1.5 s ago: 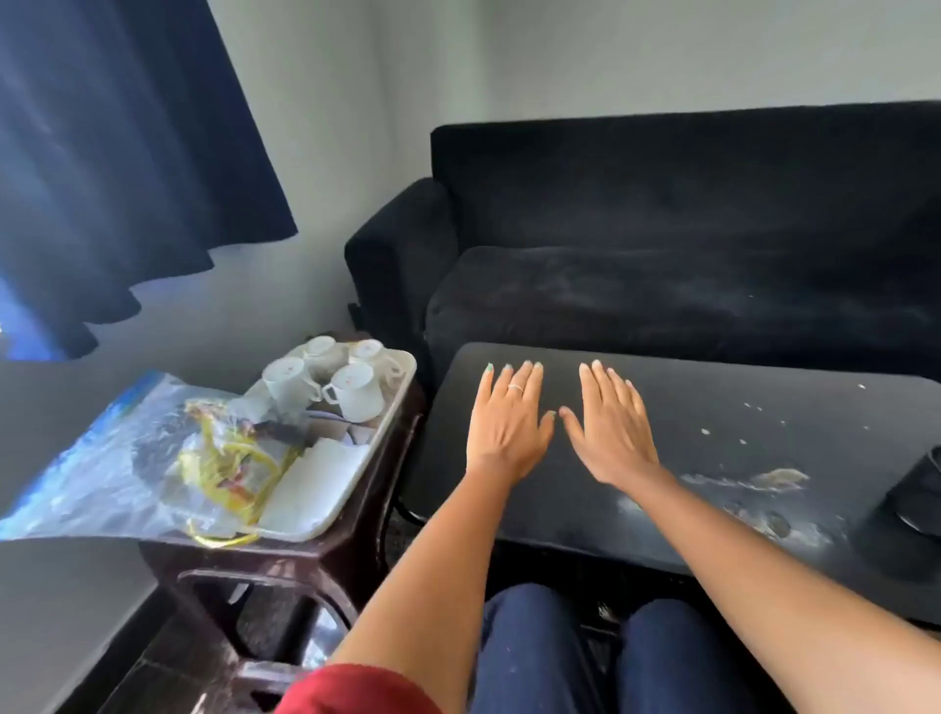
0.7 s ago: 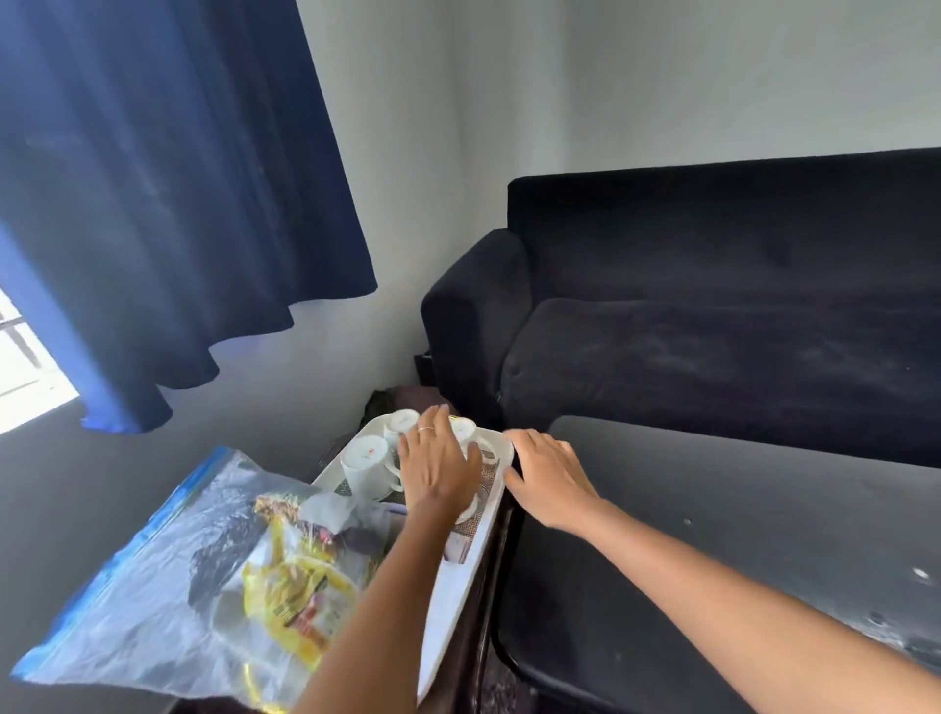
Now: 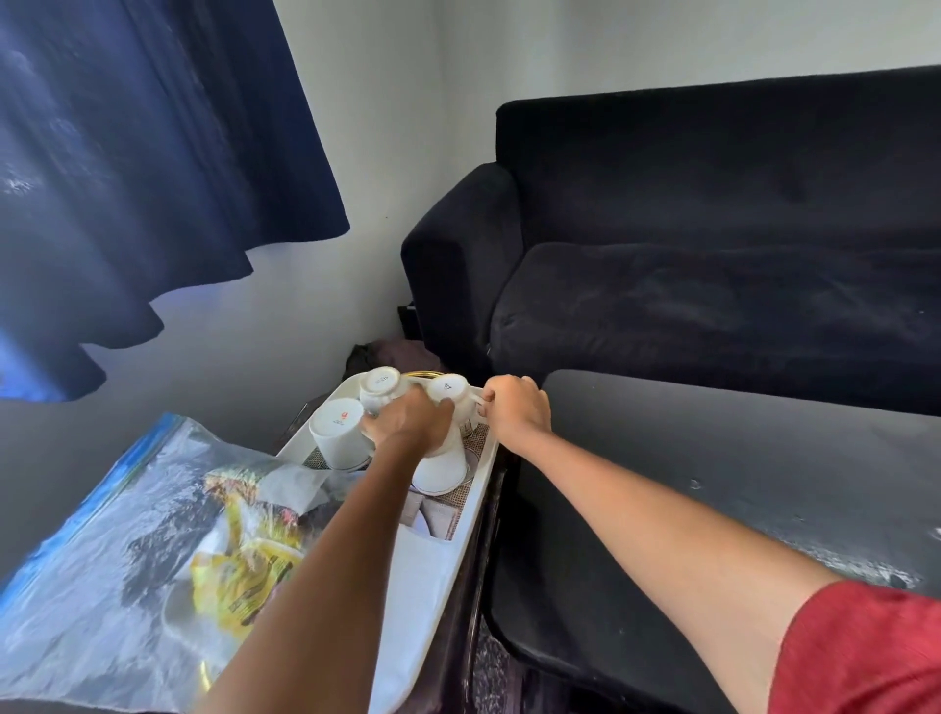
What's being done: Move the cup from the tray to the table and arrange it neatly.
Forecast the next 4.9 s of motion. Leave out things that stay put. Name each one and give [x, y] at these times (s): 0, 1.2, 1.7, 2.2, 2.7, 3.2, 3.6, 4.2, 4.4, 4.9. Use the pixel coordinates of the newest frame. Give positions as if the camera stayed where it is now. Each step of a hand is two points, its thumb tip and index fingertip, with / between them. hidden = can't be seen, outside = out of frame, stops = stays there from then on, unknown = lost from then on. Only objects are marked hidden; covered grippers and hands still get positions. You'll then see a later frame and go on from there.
white teacup with gold pattern: [453, 399] [851, 498] [905, 573] [814, 597] [778, 598] [762, 558] [761, 550] [752, 549] stops
left hand: [441, 396]/[418, 393] [865, 489]/[829, 491] [930, 616]/[868, 508] [825, 641]/[822, 576] [793, 630]/[791, 570] [765, 574]/[748, 506] [758, 565]/[741, 494] [732, 527]/[711, 459] [643, 491]/[642, 434] [425, 390]/[418, 366]
right hand: [495, 400]/[484, 408] [928, 520]/[900, 460] outside/[891, 493] [813, 660]/[784, 545] [772, 640]/[758, 533] [764, 591]/[752, 506] [765, 583]/[753, 499] [726, 525]/[714, 466] [630, 482]/[621, 437] [439, 395]/[439, 378]

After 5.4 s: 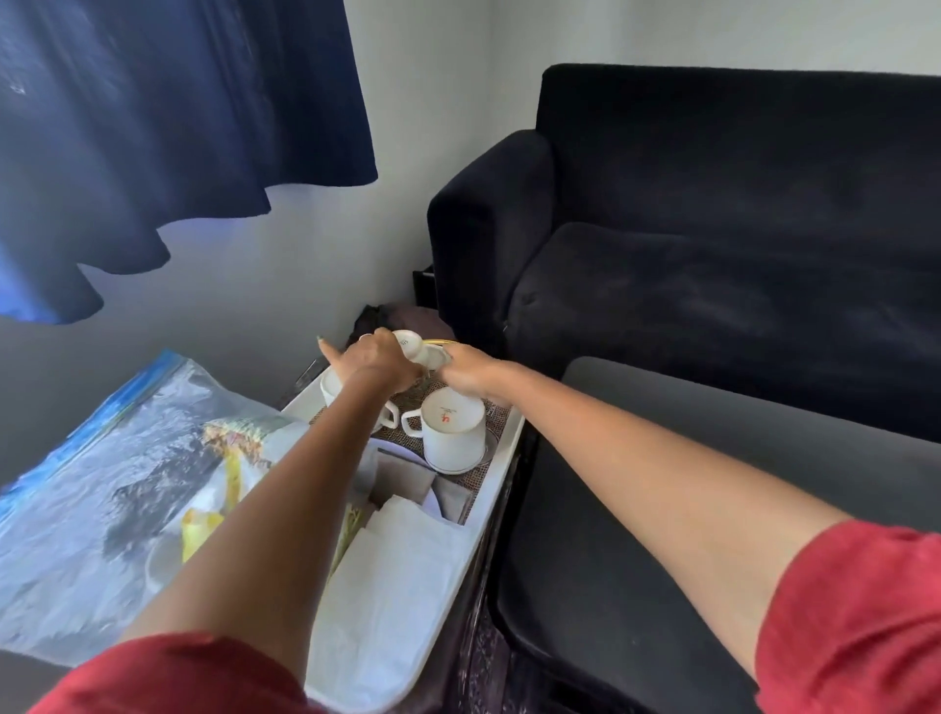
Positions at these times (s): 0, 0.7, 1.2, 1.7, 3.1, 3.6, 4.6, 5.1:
white teacup with gold pattern: [416, 352] [519, 322] [885, 458] outside [937, 626] stops
left hand: [423, 361]/[383, 349] [539, 333]/[492, 299] [929, 517]/[922, 410] outside [940, 645]/[911, 562] [928, 638]/[912, 551] [468, 436]/[429, 403] [461, 443]/[441, 419]
right hand: [441, 373]/[423, 366] [562, 315]/[550, 333] [883, 390]/[843, 438] outside outside outside [517, 455]/[506, 414] [446, 442]/[469, 395]

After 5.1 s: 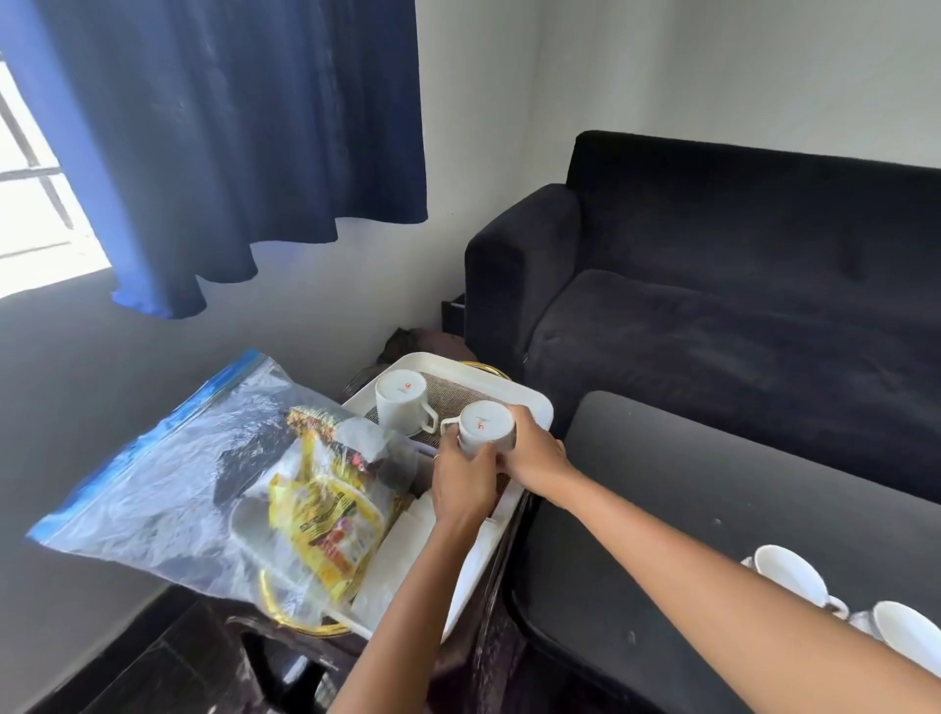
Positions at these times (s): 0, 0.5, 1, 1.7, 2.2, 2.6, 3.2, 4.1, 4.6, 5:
plain white mug: [485, 430] [515, 416] [669, 511] [812, 625] [800, 692] [797, 695] [778, 677] [767, 680] stops
left hand: [495, 445]/[477, 426] [508, 428]/[489, 417] [703, 471]/[698, 502] [903, 710]/[853, 629] outside/[802, 651] outside/[764, 632] outside/[773, 676] [726, 573]/[724, 561] [468, 445]/[446, 422] [460, 457]/[440, 442]
right hand: [480, 445]/[501, 409] [503, 446]/[535, 394] [714, 583]/[705, 489] [891, 647]/[863, 633] outside/[853, 669] outside/[844, 682] outside/[819, 665] [829, 630]/[815, 607] [502, 437]/[496, 427] [398, 405]/[418, 371]

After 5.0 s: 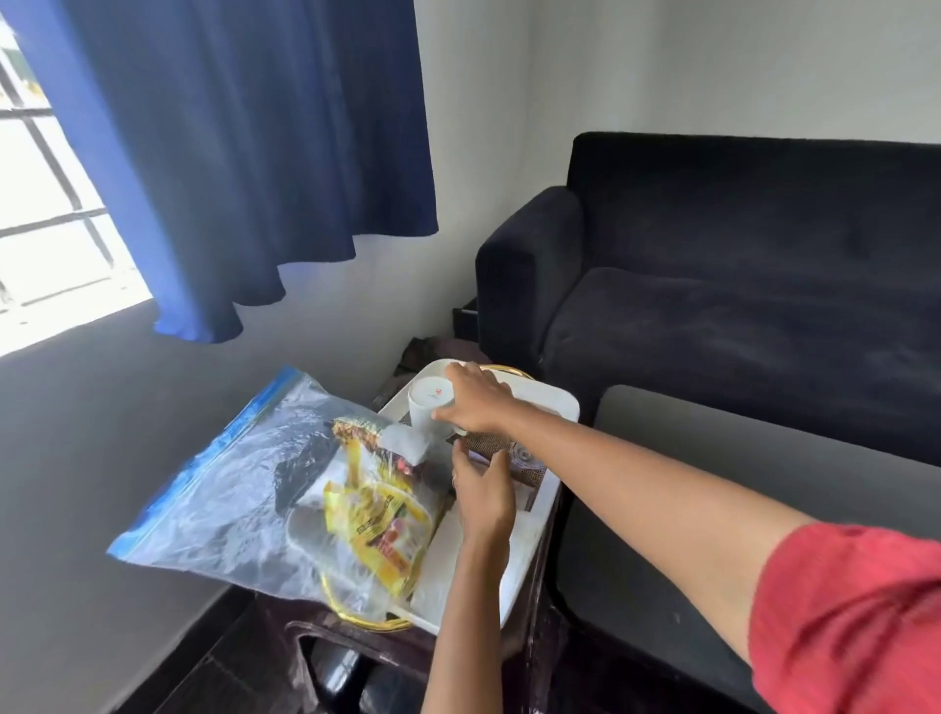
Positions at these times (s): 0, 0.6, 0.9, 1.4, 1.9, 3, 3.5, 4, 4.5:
plain white mug: [432, 405] [472, 413] [567, 400] [785, 496] outside outside outside outside outside
left hand: [500, 455]/[477, 443] [488, 444]/[474, 437] [534, 405]/[560, 428] [818, 472]/[811, 493] outside outside outside [909, 664]/[857, 573] [875, 628]/[839, 574]
right hand: [434, 411]/[449, 377] [459, 417]/[481, 382] [558, 423]/[585, 371] [787, 567]/[865, 506] outside outside outside outside outside

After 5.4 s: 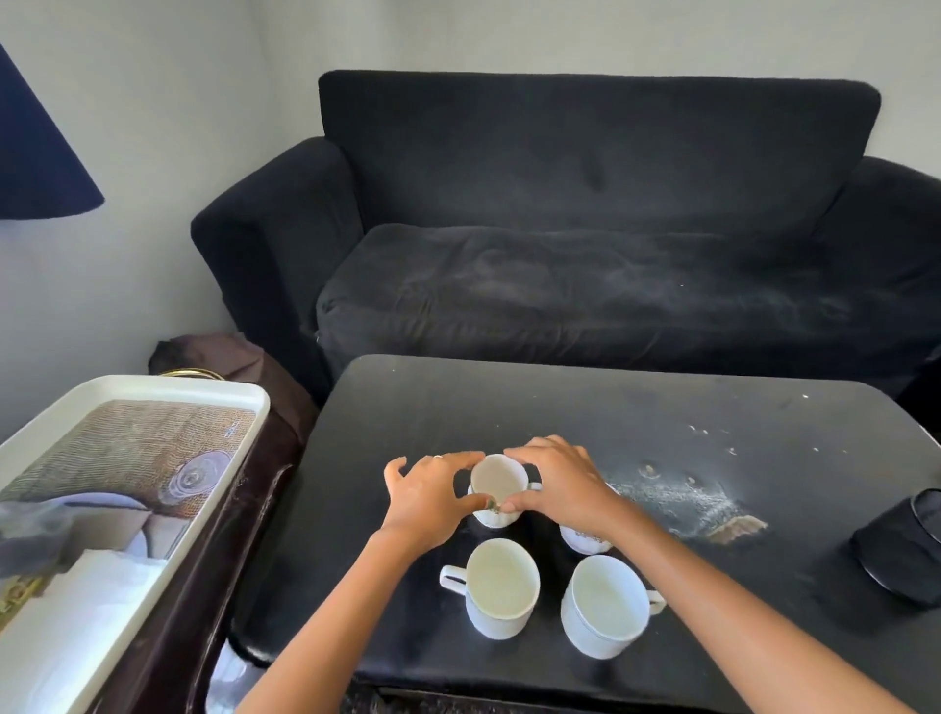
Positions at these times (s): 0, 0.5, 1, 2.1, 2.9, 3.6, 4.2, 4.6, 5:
white teacup with gold pattern: [498, 489] [493, 411] [493, 399] stops
white teacup with gold pattern: [587, 534] [587, 534] [587, 534] [578, 430] [573, 412] stops
plain white mug: [500, 587] [500, 587] [500, 587] [500, 587] [500, 587] [497, 579] [481, 460] stops
left hand: [489, 486]/[482, 448] [477, 404]/[474, 375] [492, 405]/[479, 368] [568, 429]/[561, 397] [559, 474]/[555, 420] [492, 586]/[481, 515] [470, 456]/[461, 413] [472, 457]/[442, 402] [598, 624]/[573, 529]
right hand: [497, 498]/[500, 447] [492, 417]/[496, 380] [513, 413]/[520, 372] [571, 449]/[570, 403] [561, 467]/[559, 427] [488, 601]/[496, 506] [475, 477]/[486, 419] [483, 476]/[500, 410] [599, 664]/[588, 533]

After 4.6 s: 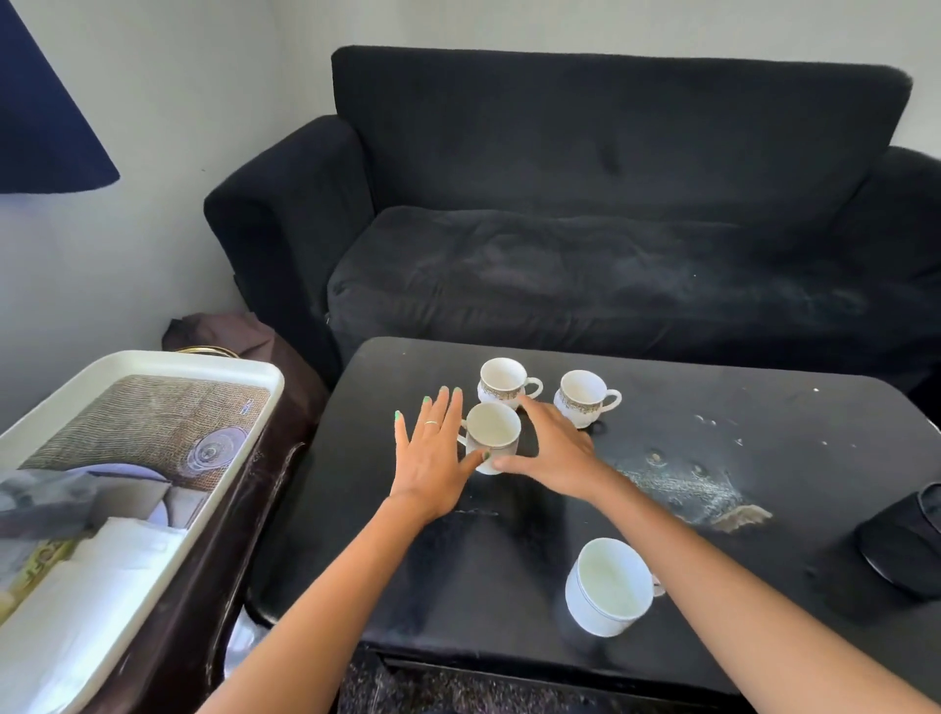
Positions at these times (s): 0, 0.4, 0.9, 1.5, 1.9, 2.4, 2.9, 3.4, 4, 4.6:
plain white mug: [609, 586] [612, 589] [593, 529] [579, 459] [576, 468] [576, 468] [576, 468] [572, 464] [565, 442] [568, 445]
left hand: [482, 440]/[454, 385] [603, 602]/[581, 512] [602, 542]/[573, 470] [584, 468]/[559, 418] [565, 426]/[545, 397] [519, 389]/[490, 362] [514, 385]/[483, 346] [499, 449]/[483, 404] [505, 441]/[490, 400] [503, 440]/[469, 377]
right hand: [493, 458]/[510, 395] [603, 639]/[596, 516] [591, 549]/[593, 470] [576, 478]/[585, 437] [577, 475]/[574, 408] [580, 401]/[593, 374] [567, 393]/[590, 364] [562, 482]/[568, 421] [546, 457]/[567, 405] [564, 439]/[587, 399]

